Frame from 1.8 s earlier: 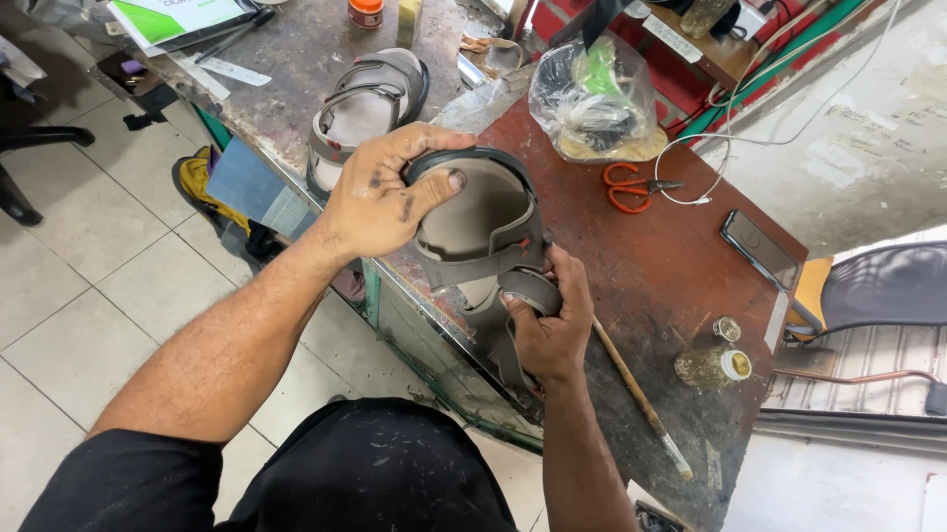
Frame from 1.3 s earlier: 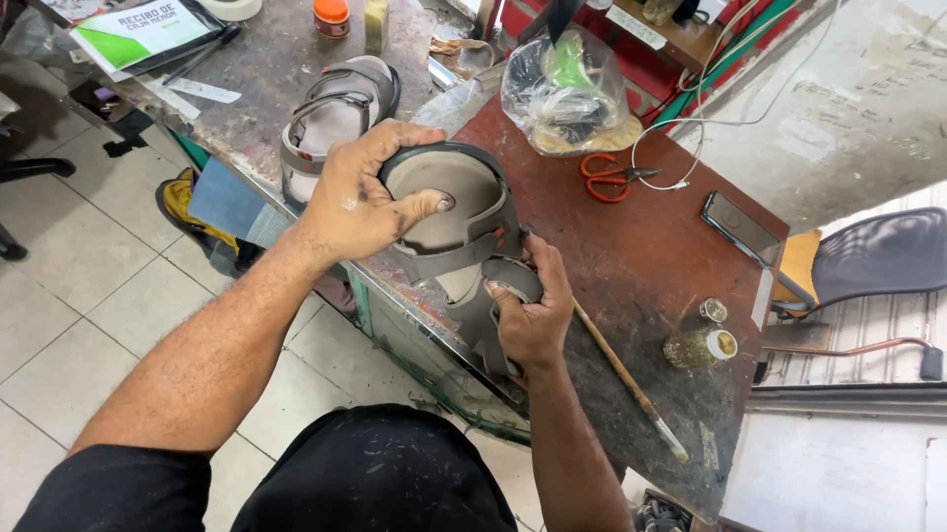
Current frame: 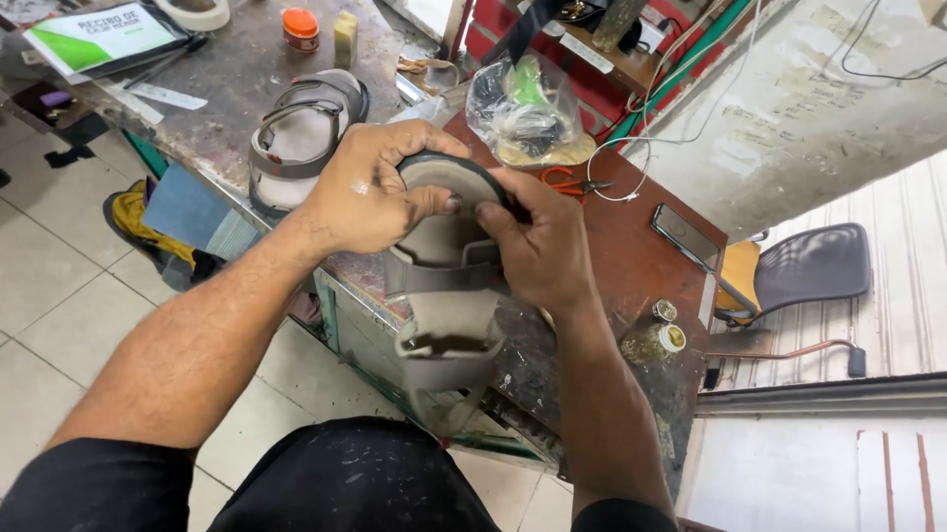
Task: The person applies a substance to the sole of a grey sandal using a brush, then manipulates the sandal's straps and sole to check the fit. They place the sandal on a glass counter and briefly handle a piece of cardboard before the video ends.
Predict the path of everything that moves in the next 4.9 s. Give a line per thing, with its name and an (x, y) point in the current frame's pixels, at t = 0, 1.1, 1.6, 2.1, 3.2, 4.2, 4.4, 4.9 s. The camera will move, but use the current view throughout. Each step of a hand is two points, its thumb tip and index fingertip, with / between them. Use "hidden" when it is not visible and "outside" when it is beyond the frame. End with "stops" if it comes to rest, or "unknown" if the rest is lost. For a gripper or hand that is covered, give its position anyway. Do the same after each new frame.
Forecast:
grey strapped sandal upper: (447, 281) (324, 401) (404, 330) (437, 337) outside (370, 371) (411, 337) (452, 286)
black rubber sole: (451, 161) (339, 274) (383, 290) (428, 290) (364, 512) (354, 424) (389, 381) (428, 325)
left hand: (460, 197)/(463, 157) (363, 312)/(351, 268) (235, 358)/(337, 311) (318, 362)/(340, 324) outside (287, 369)/(268, 340) (353, 305)/(332, 281) (403, 235)/(399, 238)
right hand: (482, 204)/(482, 170) (360, 282)/(358, 256) (515, 249)/(512, 243) (538, 261)/(529, 243) (515, 449)/(514, 424) (494, 383)/(487, 393) (518, 373)/(525, 401) (533, 337)/(550, 331)

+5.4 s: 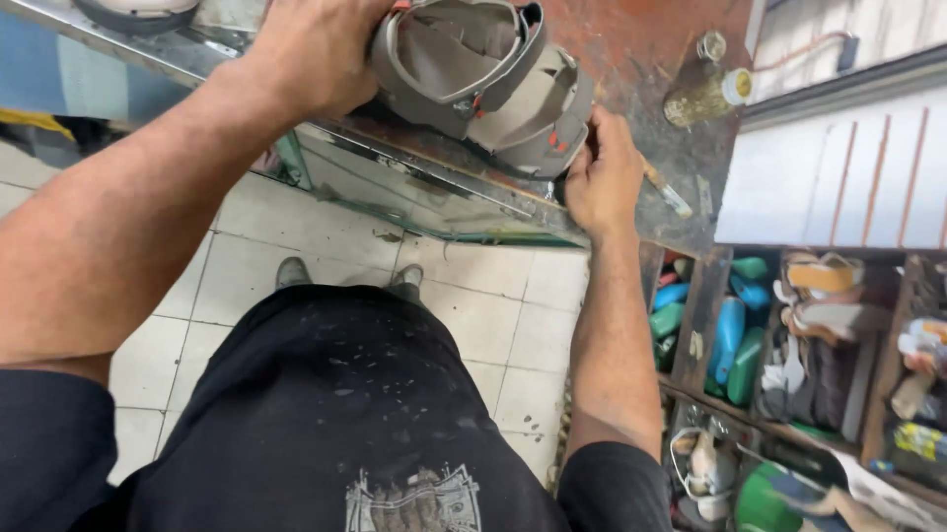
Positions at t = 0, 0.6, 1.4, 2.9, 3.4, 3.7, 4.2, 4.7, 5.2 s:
grey strapped sandal upper: (485, 81) (482, 78) (495, 77) (493, 123) (472, 158) (485, 150) (494, 143) (539, 100) (559, 78)
black rubber sole: (466, 148) (471, 159) (469, 157) (479, 123) (485, 142) (496, 139) (493, 122) (481, 45) (540, 37)
left hand: (369, 54)/(403, 26) (437, 123)/(415, 30) (450, 124)/(421, 45) (355, 69)/(405, 11) (420, 116)/(499, 147) (424, 107)/(486, 136) (427, 82)/(491, 117) (375, 109)/(473, 91) (435, 126)/(519, 89)
right hand: (584, 149)/(579, 132) (492, 135)/(593, 97) (487, 136)/(587, 105) (620, 143)/(663, 131) (602, 159)/(620, 137) (594, 166)/(613, 140) (597, 158)/(654, 133) (701, 77)/(786, 50) outside

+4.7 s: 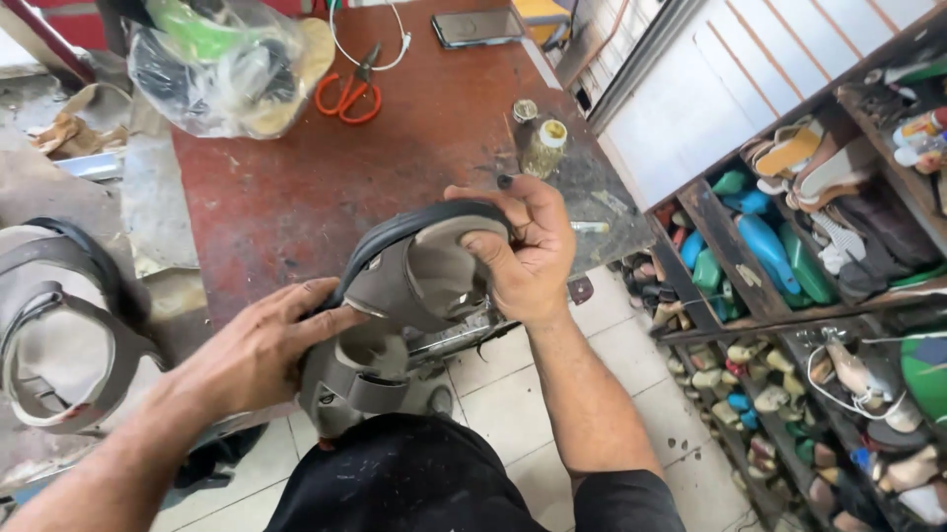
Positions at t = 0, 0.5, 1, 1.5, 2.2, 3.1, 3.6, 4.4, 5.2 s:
grey strapped sandal upper: (402, 303) (420, 291) (404, 293) (390, 252) (318, 222) (430, 111) (415, 155) (297, 214) (331, 262)
black rubber sole: (367, 254) (384, 227) (367, 210) (337, 162) (372, 300) (332, 284) stops
left hand: (318, 369)/(368, 313) (355, 362)/(382, 313) (361, 369)/(366, 312) (348, 360)/(346, 276) (341, 261)/(270, 220) (380, 313)/(303, 265) (378, 319)/(329, 278) (315, 356)/(284, 349) (347, 493)/(328, 469)
right hand: (473, 236)/(509, 185) (431, 179)/(480, 111) (422, 186)/(449, 121) (485, 180)/(505, 144) (419, 272)/(439, 229) (462, 170)/(476, 133) (506, 205)/(459, 191) (326, 293)/(321, 230) (367, 370)/(393, 340)

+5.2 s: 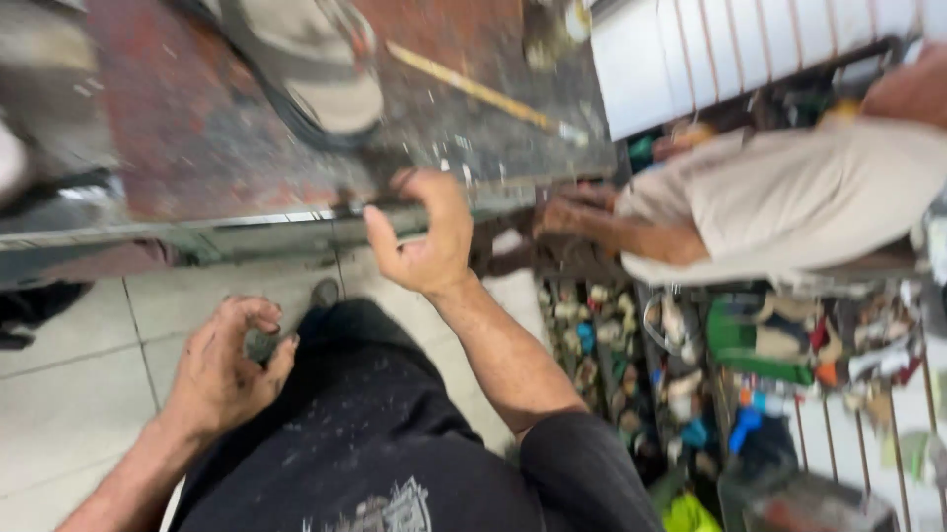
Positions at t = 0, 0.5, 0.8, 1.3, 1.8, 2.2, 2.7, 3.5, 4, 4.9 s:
reddish-brown wooden work board: (355, 103) (355, 103) (355, 103) (352, 106) (384, 67) (390, 71) (475, 82) (343, 66) outside outside
left hand: (290, 348)/(273, 320) (407, 318)/(403, 302) (491, 263)/(497, 243) (488, 250)/(509, 200) (473, 240)/(499, 204) (476, 245)/(496, 206) (460, 223)/(487, 204) (476, 225)/(494, 204) (467, 249)/(490, 202) (302, 503)/(287, 498)
right hand: (367, 212)/(403, 186) (562, 211)/(573, 210) (562, 207)/(578, 194) (571, 212)/(593, 196) (584, 212)/(595, 197) (596, 226)/(595, 205) (598, 235)/(589, 214) (567, 218)/(582, 191) (504, 298)/(498, 293) (348, 420)/(320, 407)

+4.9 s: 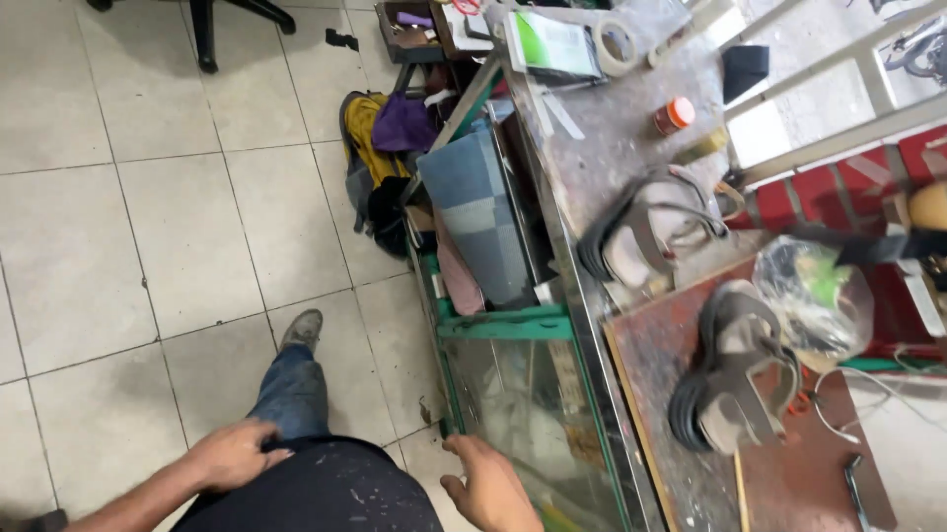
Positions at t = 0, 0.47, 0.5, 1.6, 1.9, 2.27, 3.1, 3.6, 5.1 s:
left hand: (290, 445)/(284, 427) (231, 279)/(236, 248) (229, 271)/(233, 241) (407, 23)/(413, 36) (407, 18)/(409, 29) (427, 31)/(430, 20) (405, 11)/(424, 12) (413, 25)/(418, 22) (452, 11)/outside
right hand: (445, 473)/(444, 443) (429, 333)/(434, 316) (432, 338)/(438, 322) (403, 244)/(393, 249) (377, 195)/(380, 217) (378, 177)/(380, 188) (372, 160)/(375, 176) (366, 154)/(368, 171) (355, 194)/(361, 201)

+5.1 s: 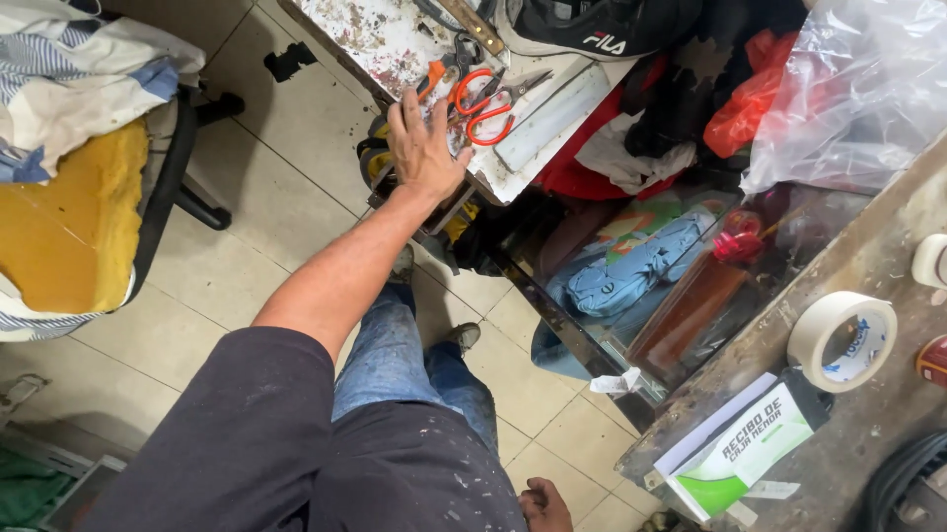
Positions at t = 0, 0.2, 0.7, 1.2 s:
left hand: (469, 149)/(435, 94) (468, 148)/(438, 95) (462, 261)/(455, 218) (419, 351)/(423, 321)
right hand: (523, 495)/(526, 485) (526, 494)/(528, 482) (529, 494)/(532, 482) outside/(527, 527)

